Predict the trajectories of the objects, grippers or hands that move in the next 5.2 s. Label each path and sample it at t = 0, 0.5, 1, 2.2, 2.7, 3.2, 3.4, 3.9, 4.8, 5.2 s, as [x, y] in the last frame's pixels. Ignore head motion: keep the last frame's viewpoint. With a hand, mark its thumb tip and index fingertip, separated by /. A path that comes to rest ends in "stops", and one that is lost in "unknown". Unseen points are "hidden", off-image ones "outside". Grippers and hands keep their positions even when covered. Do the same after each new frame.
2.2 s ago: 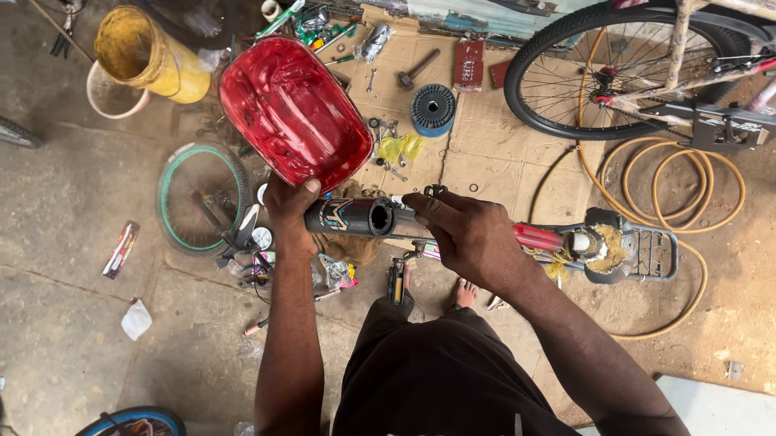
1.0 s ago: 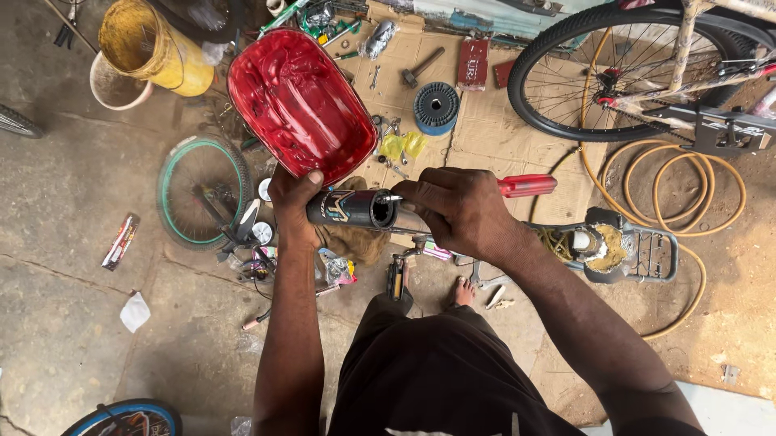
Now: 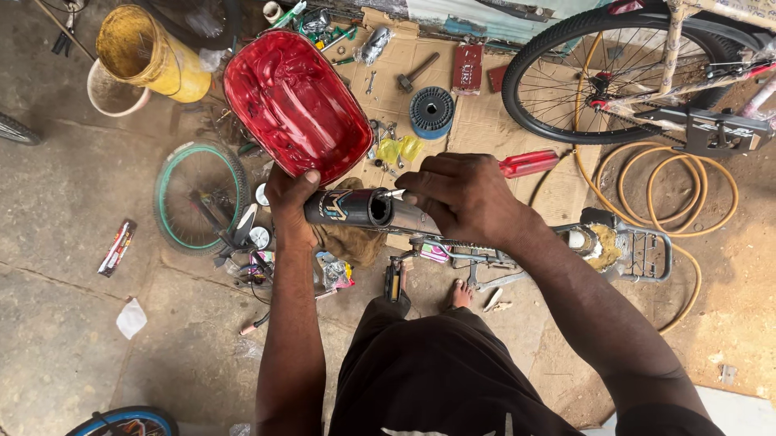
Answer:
tub of red grease: [298, 108] [301, 110] [302, 106] [294, 104] [203, 208] [192, 196] [186, 177] [133, 186] [210, 89] [272, 82]
red-handled screwdriver: [479, 174] [479, 169] [495, 166] [528, 174] [364, 268] [315, 283] [297, 288] [348, 280] hidden hidden
brown rag: [352, 242] [353, 244] [352, 244] [349, 244] [312, 248] [300, 237] [267, 220] [230, 246] [432, 317] [385, 256]
left hand: [312, 174]/[302, 144] [314, 175]/[304, 145] [313, 173]/[301, 140] [311, 172]/[302, 147] [228, 229]/[254, 209] [214, 215]/[236, 199] [199, 208]/[221, 188] [168, 217]/[186, 198] [249, 162]/[266, 135] [310, 150]/[298, 144]
right hand: [409, 201]/[401, 184] [408, 202]/[401, 185] [421, 198]/[416, 196] [432, 214]/[423, 209] [344, 264]/[337, 248] [302, 283]/[291, 267] [272, 265]/[270, 269] [325, 238]/[325, 242] [490, 307]/[491, 267] [394, 222]/[375, 204]

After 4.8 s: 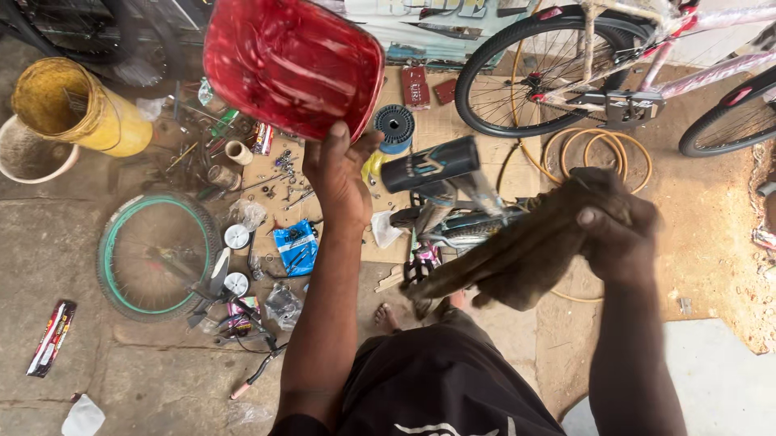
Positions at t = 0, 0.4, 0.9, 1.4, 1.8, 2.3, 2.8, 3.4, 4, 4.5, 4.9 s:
tub of red grease: [293, 67] [342, 60] [321, 63] [340, 61] [339, 55] [351, 58] [358, 49] [357, 47] [358, 48] [349, 49] [357, 57]
brown rag: [527, 252] [491, 192] [490, 185] [489, 190] [474, 197] [499, 192] [475, 204] [507, 188] [500, 190] [498, 195] [494, 194]
left hand: [338, 133]/[338, 112] [382, 121]/[362, 122] [372, 119]/[350, 121] [387, 121]/[359, 122] [389, 108]/[360, 112] [394, 114]/[362, 117] [402, 111]/[368, 117] [397, 113]/[365, 117] [398, 112]/[368, 114] [392, 116]/[361, 123] [391, 124]/[370, 125]
right hand: [588, 219]/[574, 189] [486, 164]/[481, 142] [473, 155]/[466, 145] [483, 171]/[475, 132] [491, 180]/[478, 164] [496, 149]/[480, 144] [493, 166]/[481, 153] [480, 145]/[487, 129] [462, 149]/[464, 131] [494, 154]/[488, 135] [491, 168]/[480, 137]

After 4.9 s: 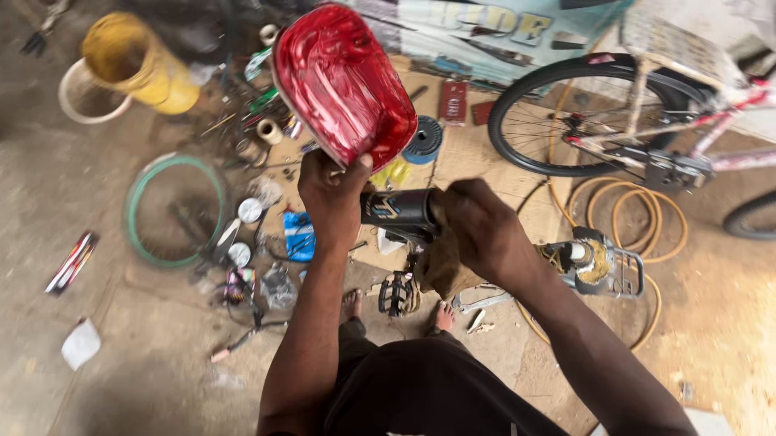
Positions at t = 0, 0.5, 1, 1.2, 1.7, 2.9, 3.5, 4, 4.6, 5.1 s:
tub of red grease: [343, 87] [329, 96] [261, 156] [290, 163] [456, 182] [499, 136] [501, 131] [363, 181] [291, 170] [273, 169]
brown rag: [441, 254] [369, 284] [286, 247] [285, 261] [307, 241] [347, 245] [355, 252] [283, 237] hidden hidden
left hand: [364, 158]/[346, 153] [325, 164]/[341, 150] [277, 200]/[290, 205] [290, 224]/[303, 220] [294, 184]/[300, 193] [364, 236]/[360, 202] [364, 234]/[380, 225] [267, 233]/[321, 185] [260, 229]/[271, 167] [231, 225]/[264, 169]
right hand: [447, 226]/[437, 195] [440, 266]/[409, 270] [292, 240]/[315, 215] [277, 227]/[309, 200] [418, 307]/[466, 243] [509, 203]/[510, 183] [510, 195]/[506, 189] [352, 271]/[379, 224] [278, 235]/[265, 191] [295, 247]/[262, 203]

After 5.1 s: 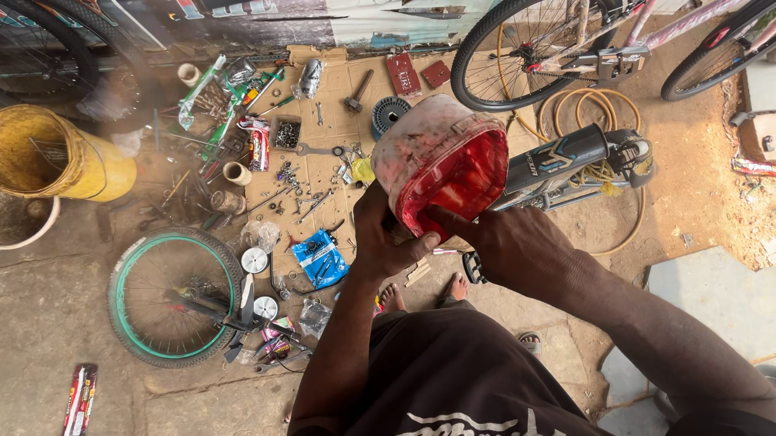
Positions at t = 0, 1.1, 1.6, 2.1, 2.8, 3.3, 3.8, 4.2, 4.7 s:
tub of red grease: [440, 167] [411, 129] [417, 127] [418, 131] [437, 121] stops
brown rag: hidden [492, 218] [503, 211] [500, 216] [502, 211] [489, 213] [503, 210] [513, 209] [513, 206]
left hand: [433, 239]/[412, 175] [430, 194]/[395, 153] [438, 189]/[407, 150] [432, 197]/[409, 159] [455, 184]/[416, 140] [453, 185]/[417, 143] [463, 184]/[427, 138] stops
right hand: [480, 237]/[429, 209] [634, 225]/[611, 148] [556, 212]/[582, 149] [579, 185]/[560, 147] [598, 210]/[573, 132] [578, 212]/[575, 130] [594, 219]/[566, 146] [580, 217]/[577, 144] [595, 221]/[579, 144]

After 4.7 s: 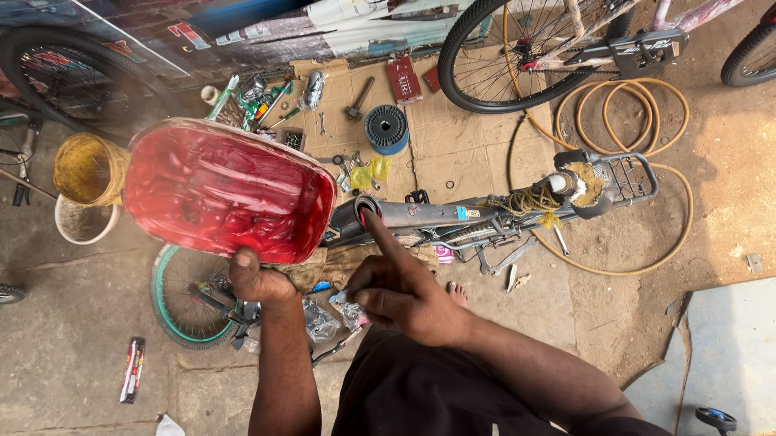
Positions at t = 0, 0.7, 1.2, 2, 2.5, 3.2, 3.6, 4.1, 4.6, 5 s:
tub of red grease: [228, 191] [244, 188] [246, 181] [284, 183] [287, 182] [261, 177] [261, 191] [259, 182] [254, 188] [227, 184]
brown rag: [333, 262] [349, 265] [355, 266] [343, 281] [335, 280] [349, 270] [351, 277] [348, 268] [336, 276] [279, 272]
left hand: [241, 250]/[237, 198] [255, 249]/[246, 212] [255, 244]/[245, 203] [294, 249]/[287, 212] [295, 250]/[286, 212] [267, 238]/[265, 210] [265, 243]/[254, 207] [262, 240]/[258, 208] [241, 235]/[250, 209] [214, 232]/[231, 230]
right hand: [363, 295]/[366, 208] [413, 233]/[362, 191] [438, 197]/[390, 177] [381, 254]/[335, 204] [363, 301]/[331, 262] [415, 201]/[370, 188] [437, 177]/[384, 175] [418, 195]/[387, 191] [409, 218]/[403, 202] [337, 296]/[330, 286]

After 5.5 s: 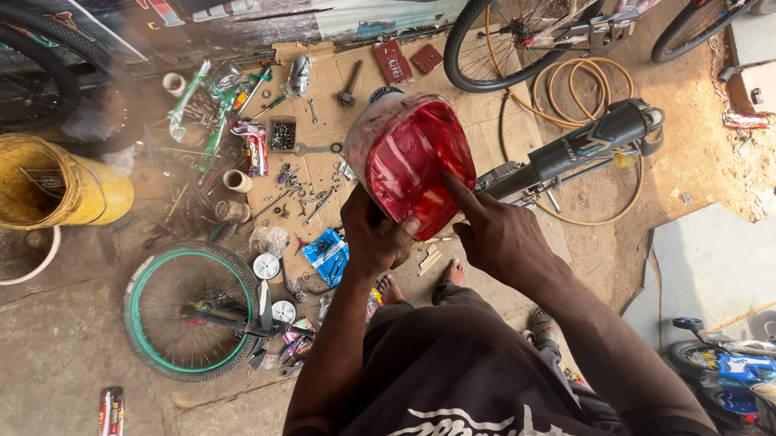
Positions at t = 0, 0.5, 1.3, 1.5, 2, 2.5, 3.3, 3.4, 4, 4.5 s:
tub of red grease: [410, 166] [398, 194] [397, 152] [410, 121] [449, 67] [481, 8] outside outside outside [736, 145]
brown rag: [398, 251] [364, 237] [314, 216] [385, 204] hidden hidden hidden hidden [583, 50] [609, 136]
left hand: [411, 221]/[394, 177] [400, 249]/[383, 204] [389, 194]/[382, 165] [402, 154]/[395, 132] [432, 95]/[425, 82] [443, 14]/[463, 4] outside outside outside [716, 112]/[704, 149]
right hand: [460, 228]/[446, 171] [436, 261]/[417, 225] [438, 228]/[430, 170] [438, 211]/[434, 150] [446, 178]/[455, 119] [425, 91]/[454, 50] [439, 43]/[461, 41] [442, 49]/[470, 46] [470, 107]/[533, 94] [478, 118]/[494, 193]

